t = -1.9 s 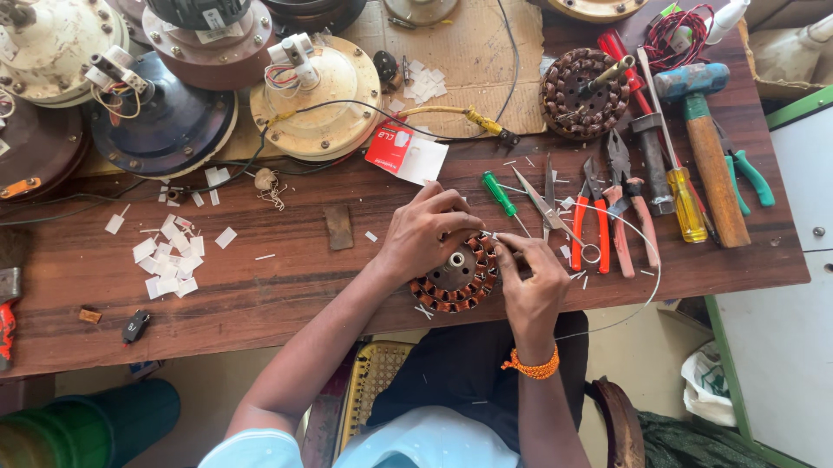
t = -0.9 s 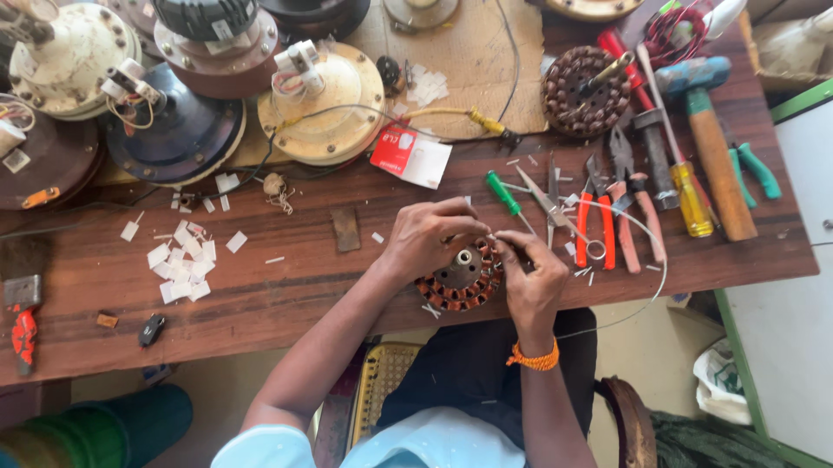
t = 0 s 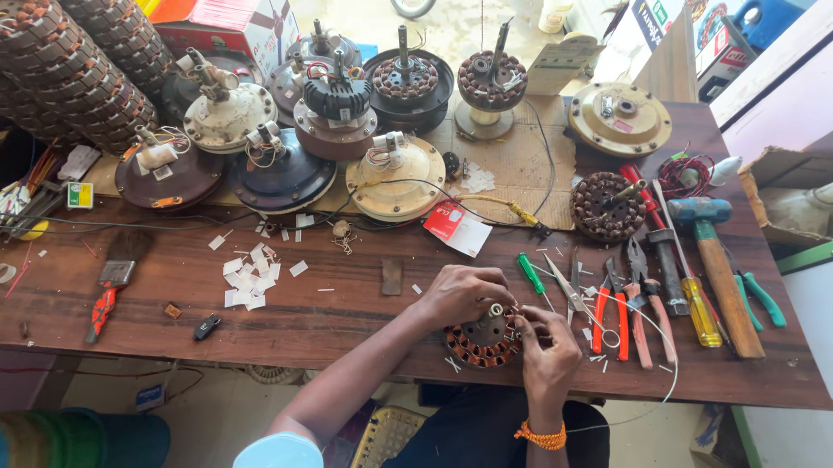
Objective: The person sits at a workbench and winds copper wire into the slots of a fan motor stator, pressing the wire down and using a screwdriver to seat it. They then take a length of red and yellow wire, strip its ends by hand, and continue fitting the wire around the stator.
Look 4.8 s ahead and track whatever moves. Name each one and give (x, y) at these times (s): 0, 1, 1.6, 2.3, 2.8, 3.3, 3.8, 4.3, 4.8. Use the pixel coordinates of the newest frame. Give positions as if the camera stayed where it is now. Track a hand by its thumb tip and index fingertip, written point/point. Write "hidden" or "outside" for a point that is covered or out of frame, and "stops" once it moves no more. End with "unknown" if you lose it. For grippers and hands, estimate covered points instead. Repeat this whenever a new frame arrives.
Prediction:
left hand: (493, 304)/(511, 304) (480, 294)/(505, 282) (501, 302)/(504, 287) (510, 315)/(514, 302) (523, 318)/(526, 303) (514, 308)/(517, 294) (491, 253)/(492, 232) (485, 233)/(484, 232) (437, 330)/(443, 321)
right hand: (518, 319)/(527, 308) (521, 328)/(524, 328) (515, 321)/(517, 321) (518, 328)/(521, 314) (521, 321)/(530, 311) (515, 318)/(523, 310) (509, 367)/(523, 349) (499, 380)/(507, 363) (502, 388)/(502, 388)

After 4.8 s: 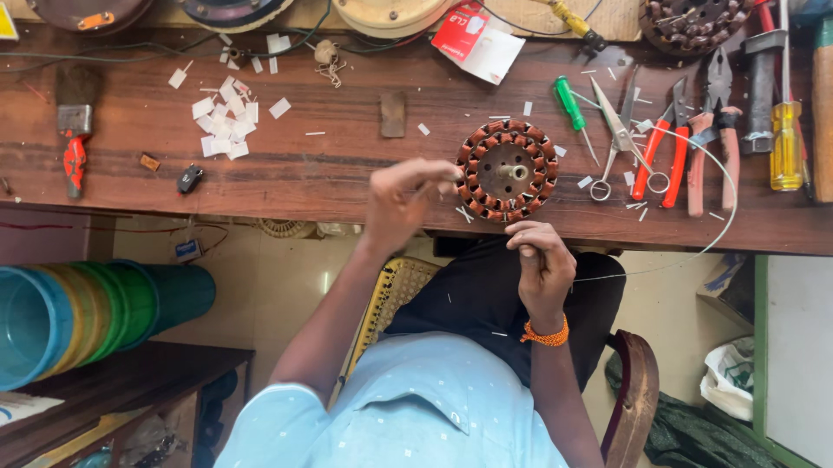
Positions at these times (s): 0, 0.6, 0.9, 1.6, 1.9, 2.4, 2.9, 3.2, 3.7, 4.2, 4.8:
left hand: (448, 178)/(456, 168) (463, 218)/(471, 207) (468, 229)/(472, 215) (468, 234)/(473, 220) (468, 234)/(472, 222) (471, 233)/(473, 219) (472, 230)/(474, 218) (472, 232)/(474, 218) (474, 232)/(474, 220) (484, 246)/(490, 205) (477, 217)/(471, 213)
right hand: (519, 239)/(519, 239) (500, 224)/(507, 220) (488, 226)/(498, 223) (493, 241)/(499, 232) (492, 240)/(499, 231) (491, 232)/(498, 221) (501, 228)/(510, 219) (489, 229)/(496, 219) (485, 229)/(490, 220) (498, 222)/(506, 218) (508, 217)/(510, 213)

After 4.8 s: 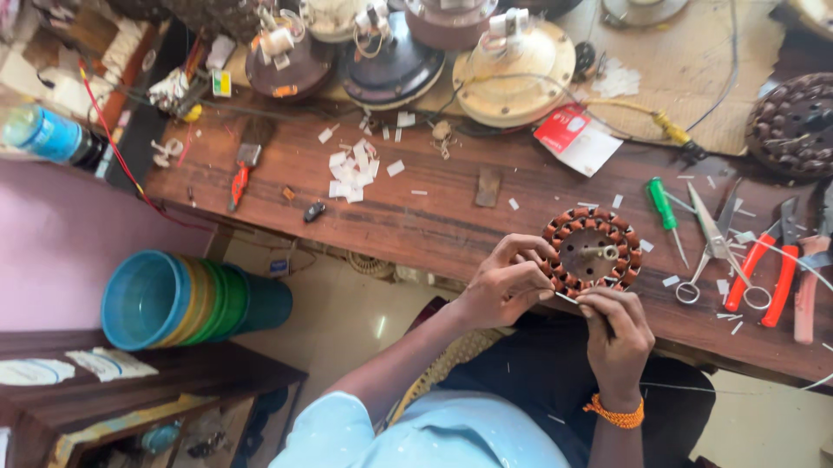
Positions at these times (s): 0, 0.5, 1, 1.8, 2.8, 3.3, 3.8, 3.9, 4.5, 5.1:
green-handled screwdriver: (668, 218) (668, 218) (668, 218) (668, 218) (668, 218) (668, 218) (668, 218) (668, 218) (674, 218) (677, 342)
left hand: (552, 293)/(546, 287) (574, 305)/(601, 290) (583, 306)/(617, 286) (580, 305)/(625, 293) (593, 311)/(614, 298) (592, 306)/(617, 296) (607, 310)/(612, 294) (602, 308)/(615, 294) (570, 287)/(589, 278) (552, 279)/(557, 274)
right hand: (583, 299)/(586, 296) (585, 304)/(597, 298) (615, 308)/(622, 302) (588, 316)/(605, 310) (599, 322)/(611, 320) (597, 321)/(607, 314) (598, 322)/(605, 316) (596, 325)/(604, 317) (678, 238)/(707, 208) (644, 343)/(680, 336)

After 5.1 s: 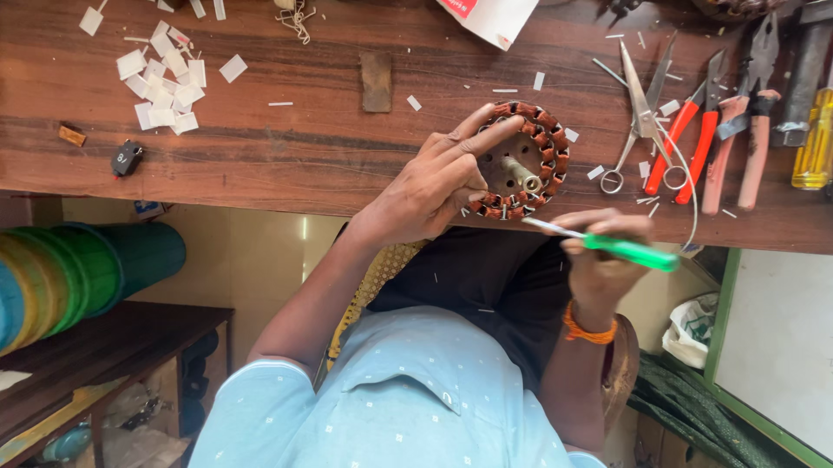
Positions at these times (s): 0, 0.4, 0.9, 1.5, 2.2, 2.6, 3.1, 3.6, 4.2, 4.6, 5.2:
green-handled screwdriver: (604, 244) (579, 239) (579, 242) (572, 237) (580, 240) (574, 250) (580, 217) (591, 216) (536, 108) stops
left hand: (470, 190)/(476, 186) (457, 185)/(458, 181) (456, 194)/(452, 191) (459, 193)/(447, 187) (456, 196)/(483, 187) (459, 197)/(510, 164) (454, 198)/(519, 157) (457, 195)/(522, 158) (472, 184)/(452, 173) (476, 185)/(462, 174) (493, 193)/(495, 182)
right hand: (568, 242)/(600, 225) (545, 223)/(569, 220) (547, 229)/(573, 225) (537, 226)/(564, 222) (545, 229)/(573, 224) (539, 233)/(567, 230) (549, 224)/(563, 215) (559, 233)/(578, 213) (626, 165)/(627, 167) (496, 222)/(508, 200) (535, 223)/(547, 216)

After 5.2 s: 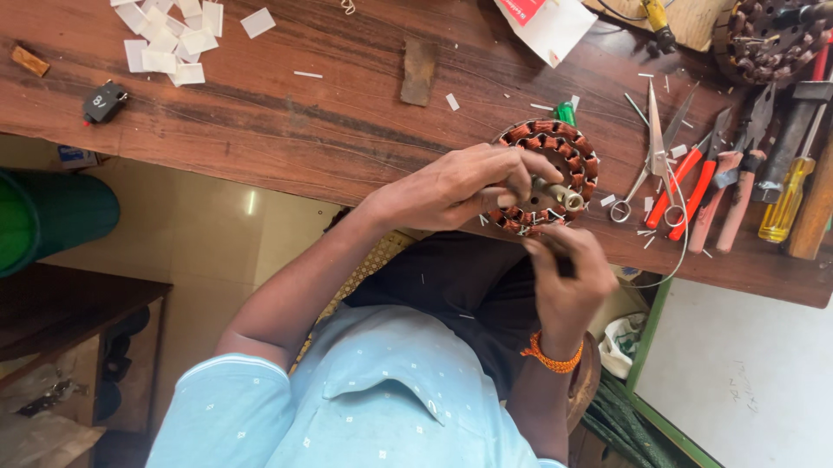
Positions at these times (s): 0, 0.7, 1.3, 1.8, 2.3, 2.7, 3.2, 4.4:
copper-wound fan motor stator: (541, 177) (525, 174) (513, 171) (515, 174) (511, 171) (517, 173) (521, 174) (527, 168)
green-handled screwdriver: (566, 127) (566, 127) (608, 142) (688, 262) (574, 255) (566, 237) (548, 250) (603, 152)
left hand: (513, 206)/(519, 196) (491, 230)/(500, 184) (476, 226)/(479, 206) (490, 231)/(479, 206) (480, 227)/(475, 206) (480, 228)/(479, 209) (480, 229)/(482, 211) (487, 221)/(495, 197)
right hand: (538, 238)/(551, 233) (613, 176)/(612, 176) (584, 142)/(599, 111) (673, 254)/(676, 240) (555, 248)/(585, 246) (552, 236)/(578, 226) (546, 249)/(558, 240) (532, 208)/(554, 191)

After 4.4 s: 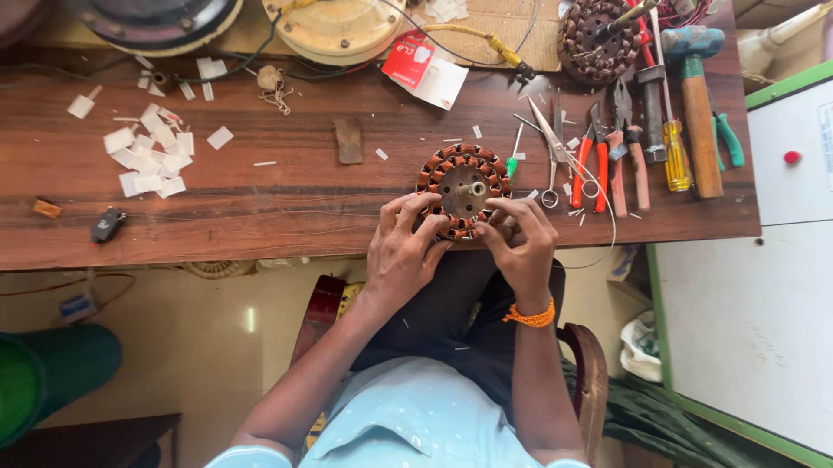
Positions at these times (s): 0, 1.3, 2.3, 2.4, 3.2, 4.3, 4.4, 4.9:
copper-wound fan motor stator: (463, 191) (474, 190) (464, 183) (457, 182) (452, 184) (443, 187) stops
left hand: (447, 245)/(445, 222) (456, 245)/(455, 226) (440, 239)/(443, 219) (439, 238)/(438, 220) (434, 234)/(428, 213) (591, 329)/(608, 307) (579, 347)/(596, 323) (507, 251)/(522, 233)
right hand: (479, 222)/(492, 203) (529, 209)/(529, 212) (518, 203)/(513, 205) (507, 204)/(503, 206) (490, 200)/(487, 199) (484, 209)/(482, 207) (482, 211)/(481, 209) (484, 216)/(482, 212)

